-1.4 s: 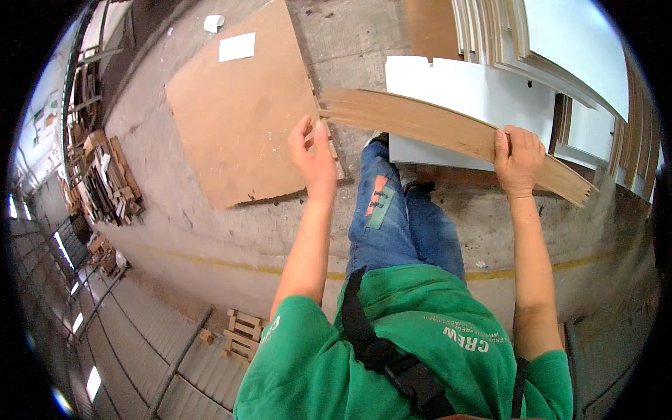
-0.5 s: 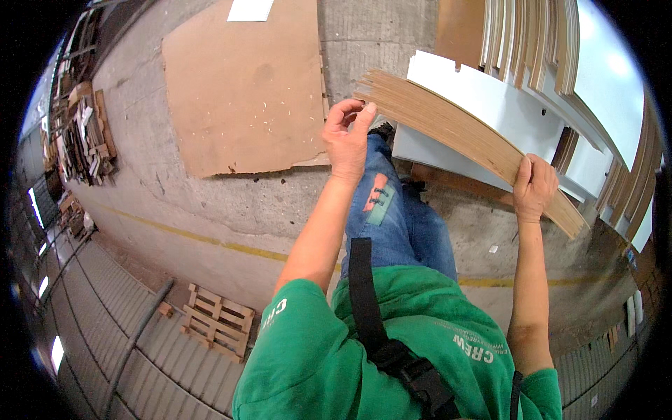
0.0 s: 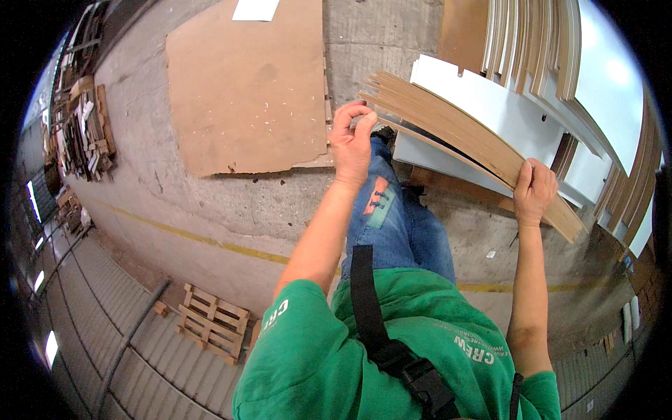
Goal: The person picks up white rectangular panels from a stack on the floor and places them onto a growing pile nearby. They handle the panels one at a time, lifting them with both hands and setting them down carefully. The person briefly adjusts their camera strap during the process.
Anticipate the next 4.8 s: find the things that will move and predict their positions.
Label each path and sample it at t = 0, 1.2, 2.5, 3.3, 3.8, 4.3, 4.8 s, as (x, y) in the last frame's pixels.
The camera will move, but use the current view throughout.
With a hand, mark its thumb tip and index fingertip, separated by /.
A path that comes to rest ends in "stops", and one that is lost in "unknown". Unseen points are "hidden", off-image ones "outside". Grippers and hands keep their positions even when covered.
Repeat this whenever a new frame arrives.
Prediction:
left hand: (372, 111)/(369, 112) (377, 111)/(356, 95) (383, 105)/(362, 87) (379, 94)/(365, 85) (379, 90)/(366, 82) (380, 89)/(369, 83) (367, 85)/(370, 77)

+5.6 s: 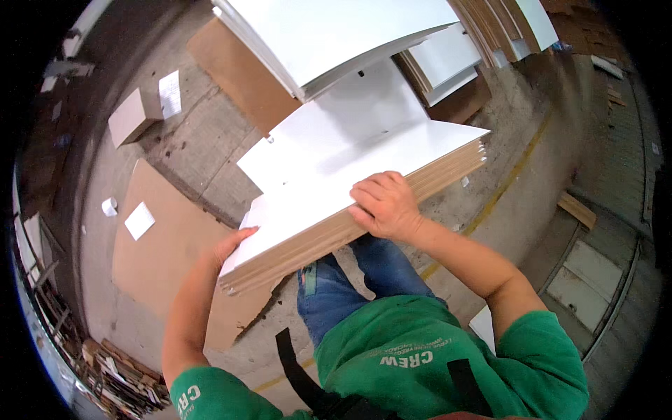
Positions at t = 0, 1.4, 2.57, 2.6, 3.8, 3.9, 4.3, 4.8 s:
bundle of white cardboard panels: (352, 194) (344, 193) (344, 151) (343, 151) (338, 153) (338, 155) (341, 153) (345, 149)
left hand: (255, 230)/(262, 237) (264, 252)/(261, 249) (281, 208)/(279, 210) (282, 207)/(280, 210) (281, 198)/(278, 204) (282, 198)/(278, 204) (293, 194)/(285, 200) (305, 199)/(291, 198)
right hand: (353, 209)/(356, 193) (434, 129)/(434, 139) (432, 101)/(438, 101) (436, 103)/(442, 102) (409, 147)/(398, 154) (409, 148)/(399, 156) (397, 180)/(389, 190) (363, 203)/(373, 207)

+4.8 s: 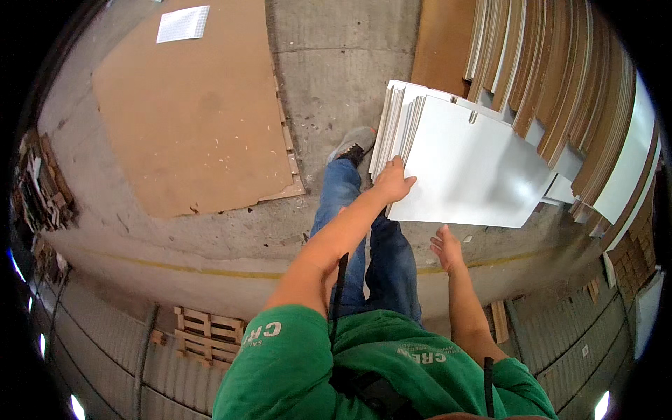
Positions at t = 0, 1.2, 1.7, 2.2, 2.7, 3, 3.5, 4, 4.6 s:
bundle of white cardboard panels: (467, 168) (463, 166) (479, 146) stops
left hand: (416, 181)/(396, 160) (406, 147)/(388, 132) (336, 224)/(323, 222) (412, 292)/(398, 276) (450, 269)/(430, 261) (502, 266)/(491, 252) (503, 321)/(499, 312) (504, 310)/(501, 303) (386, 318)/(381, 314)
right hand: (444, 226)/(439, 229) (412, 248)/(407, 245) (383, 304)/(381, 299) (357, 309)/(355, 306) (398, 319)/(391, 320) (428, 324)/(424, 322) (449, 324)/(447, 323) (500, 315)/(498, 314) (482, 309)/(482, 306)

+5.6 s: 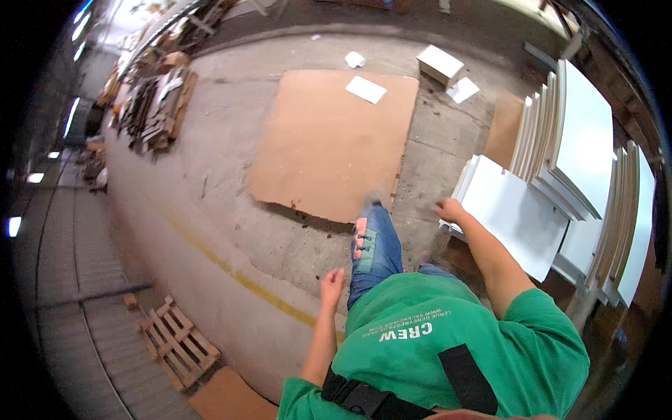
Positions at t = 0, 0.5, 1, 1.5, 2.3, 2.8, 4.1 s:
white printed paper sheet: (365, 89) (365, 89) (365, 89) (365, 89) (353, 121) (365, 110) (416, 53)
left hand: (344, 272)/(345, 273) (367, 164)/(360, 154) (361, 142)/(353, 136) (365, 143)/(358, 139) (368, 152)/(360, 148) (370, 142)/(362, 139) (429, 79)/(426, 85)
right hand: (434, 213)/(438, 207) (420, 155)/(427, 153) (380, 101)/(392, 94) (390, 121)/(394, 123) (366, 118)/(369, 113) (386, 126)/(385, 128) (450, 61)/(455, 60)

